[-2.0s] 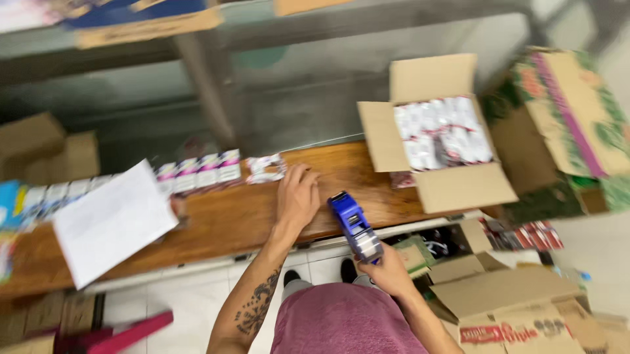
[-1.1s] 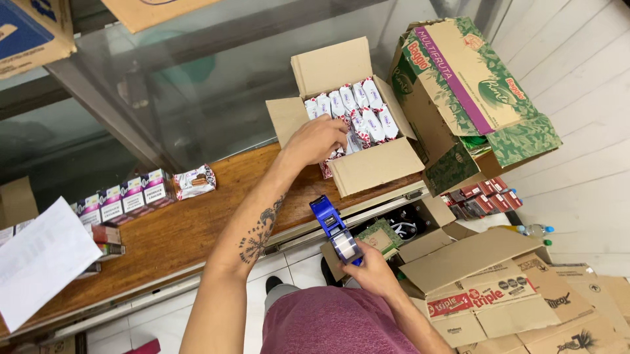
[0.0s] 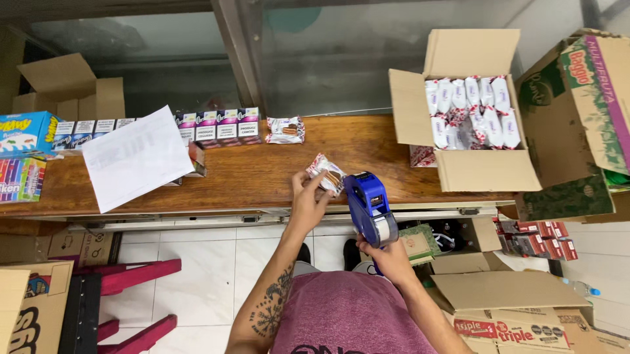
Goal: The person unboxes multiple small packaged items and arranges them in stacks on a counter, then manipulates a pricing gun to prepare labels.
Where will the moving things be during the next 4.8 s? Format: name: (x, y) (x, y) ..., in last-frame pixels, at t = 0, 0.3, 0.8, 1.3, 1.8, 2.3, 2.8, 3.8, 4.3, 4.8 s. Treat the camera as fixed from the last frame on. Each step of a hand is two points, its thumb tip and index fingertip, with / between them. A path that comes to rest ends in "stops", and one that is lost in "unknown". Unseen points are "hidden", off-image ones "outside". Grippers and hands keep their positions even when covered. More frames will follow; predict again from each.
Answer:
blue pricing gun: (371, 208) (366, 212) (354, 208) (374, 225) (363, 209) (354, 207) (391, 217) (398, 216) (394, 215) (392, 213)
white and red snack packet: (328, 175) (330, 183) (331, 184) (331, 180) (296, 166) (288, 155) stops
white and red snack packet: hidden hidden hidden hidden hidden hidden hidden (354, 146) (344, 175) (354, 170)
left hand: (331, 194)/(324, 171) (329, 207)/(323, 180) (328, 207)/(328, 171) (321, 197)/(325, 167) (285, 182)/(291, 164) (286, 168)/(283, 150) (413, 145)/(422, 139) (341, 132)/(347, 131) (323, 179)/(329, 183) (354, 188)/(350, 175)
right hand: (357, 246)/(356, 237) (351, 248)/(349, 239) (341, 250)/(344, 245) (373, 263)/(367, 261) (363, 249)/(362, 250) (353, 247)/(353, 247) (384, 256)/(385, 253) (394, 254)/(392, 248) (380, 255)/(386, 235) (376, 248)/(383, 230)

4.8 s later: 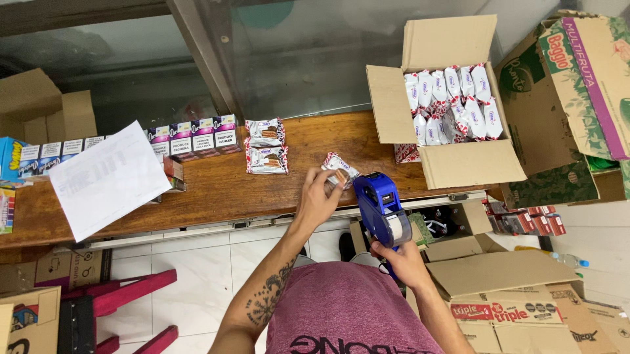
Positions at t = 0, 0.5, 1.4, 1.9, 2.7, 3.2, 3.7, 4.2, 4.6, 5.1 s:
blue pricing gun: (382, 210) (383, 207) (395, 227) (387, 219) (357, 220) (365, 224) (393, 221) (403, 218) (386, 223) (378, 209)
white and red snack packet: (340, 170) (345, 178) (348, 174) (345, 178) (271, 186) (267, 184) stops
white and red snack packet: hidden hidden hidden hidden hidden hidden (464, 128) (450, 126) (334, 174) (335, 174)
left hand: (341, 189)/(336, 176) (340, 199)/(340, 184) (343, 192)/(336, 187) (345, 195)/(341, 172) (274, 202)/(269, 181) (329, 180)/(326, 162) (435, 121)/(461, 123) (412, 131)/(423, 124) (318, 180)/(319, 179) (339, 192)/(326, 173)
right hand: (368, 248)/(374, 229) (368, 237)/(368, 238) (393, 263)/(395, 267) (386, 255)/(389, 261) (361, 257)/(362, 261) (360, 263)/(364, 265) (389, 258)/(391, 253) (404, 254)/(403, 246) (389, 259)/(389, 253) (367, 249)/(367, 233)

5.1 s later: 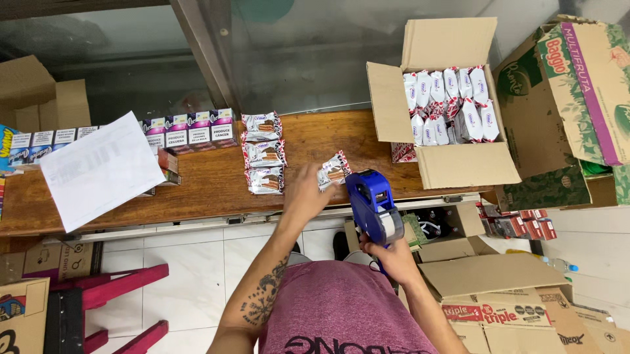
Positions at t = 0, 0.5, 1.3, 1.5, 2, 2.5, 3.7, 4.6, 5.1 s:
blue pricing gun: (374, 207) (364, 201) (382, 216) (373, 212) (364, 208) (373, 202) (389, 208) (379, 207) (374, 196)
white and red snack packet: (333, 171) (336, 172) (345, 171) (329, 141) (307, 124) stops
white and red snack packet: hidden hidden hidden hidden hidden hidden (347, 125) (333, 163) (337, 167)
left hand: (336, 190)/(324, 170) (334, 193)/(330, 161) (346, 191)/(343, 164) (330, 160)/(327, 133) (309, 143)/(307, 111) (361, 112)/(362, 104) (323, 111)/(324, 123) (326, 172)/(328, 149) (329, 193)/(333, 152)
right hand: (362, 247)/(363, 232) (355, 244)/(352, 236) (384, 258)/(374, 249) (377, 255)/(366, 240) (370, 250)/(358, 239) (373, 243)/(371, 232) (394, 246)/(386, 237) (374, 245)/(368, 232) (362, 234)/(361, 243)

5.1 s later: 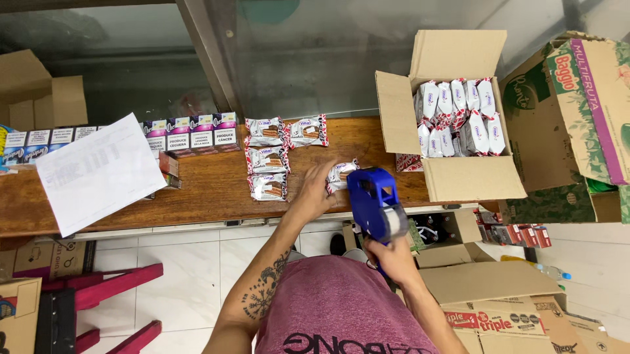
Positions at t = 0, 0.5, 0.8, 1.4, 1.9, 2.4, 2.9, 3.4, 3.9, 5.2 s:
blue pricing gun: (377, 206) (365, 204) (388, 225) (375, 217) (383, 216) (399, 224) (401, 221) (406, 230) (385, 219) (390, 224)
white and red snack packet: (341, 175) (341, 178) (348, 177) (314, 160) stops
white and red snack packet: hidden hidden hidden hidden hidden hidden (379, 131) (350, 183) (352, 175) (351, 130)
left hand: (332, 201)/(337, 160) (334, 201)/(334, 161) (343, 200)/(343, 164) (310, 171)/(317, 156) (346, 151)/(356, 144) (424, 101)/(421, 109) (362, 158)/(368, 151) (364, 214)/(363, 198) (343, 198)/(350, 150) (347, 146)/(346, 121)
right hand: (364, 243)/(363, 252) (361, 249)/(363, 249) (392, 270)/(380, 260) (381, 261)/(371, 254) (382, 257)/(378, 253) (395, 265)/(393, 254) (401, 264)/(392, 251) (398, 273)/(392, 259) (380, 263)/(370, 253) (383, 266)/(377, 256)

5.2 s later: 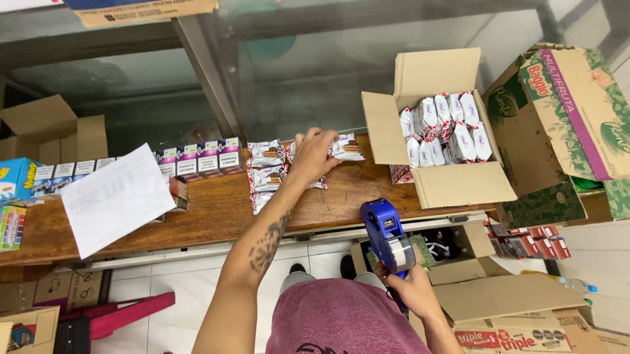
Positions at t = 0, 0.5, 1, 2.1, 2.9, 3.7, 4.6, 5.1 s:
blue pricing gun: (388, 236) (391, 234) (384, 229) (387, 227) (387, 225) (365, 225) (365, 220) (377, 223)
white and red snack packet: hidden hidden hidden (333, 193) (351, 187) (343, 202) (319, 184) (310, 184)
left hand: (342, 164)/(339, 140) (338, 163)/(332, 143) (370, 121)/(375, 117) (349, 203)/(345, 203) (357, 208)/(340, 197) (342, 221)/(338, 196) (319, 206)/(309, 182) (312, 206)/(302, 176)
right hand: (384, 278)/(377, 268) (390, 275)/(380, 266) (380, 269)/(378, 261) (393, 269)/(384, 259) (385, 269)/(376, 251) (369, 266)/(366, 257) (369, 265)/(357, 248) (381, 273)/(352, 263)

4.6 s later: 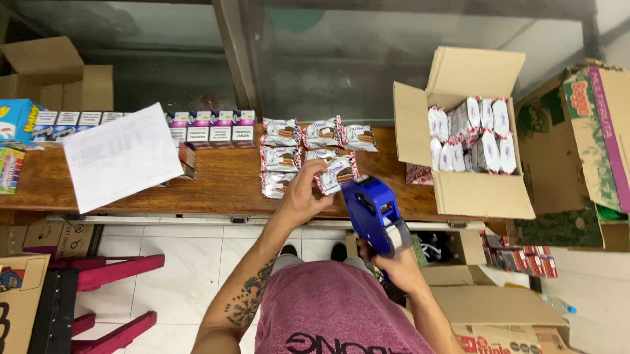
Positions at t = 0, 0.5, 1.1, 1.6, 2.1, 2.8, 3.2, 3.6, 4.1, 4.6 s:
blue pricing gun: (376, 215) (391, 221) (369, 202) (358, 200) (364, 217) (379, 211) (387, 226) (379, 233) (376, 239) (375, 224)
white and red snack packet: (336, 173) (328, 171) (318, 169) (315, 170) (313, 162) (324, 175) (325, 180) (339, 190) (335, 186) (334, 185)
left hand: (332, 195)/(326, 169) (326, 194)/(321, 162) (310, 189)/(308, 157) (311, 190)/(310, 155) (306, 181)/(299, 149) (321, 197)/(318, 163) (320, 200)/(320, 165) (331, 211)/(333, 175) (329, 207)/(330, 170) (327, 205)/(329, 170)
right hand: (373, 261)/(364, 242) (388, 271)/(359, 257) (346, 245)/(343, 221) (339, 246)/(330, 227) (362, 263)/(346, 241) (383, 261)/(359, 265) (393, 260)/(368, 261) (394, 262)/(369, 259) (407, 257)/(384, 253) (386, 259)/(363, 253)

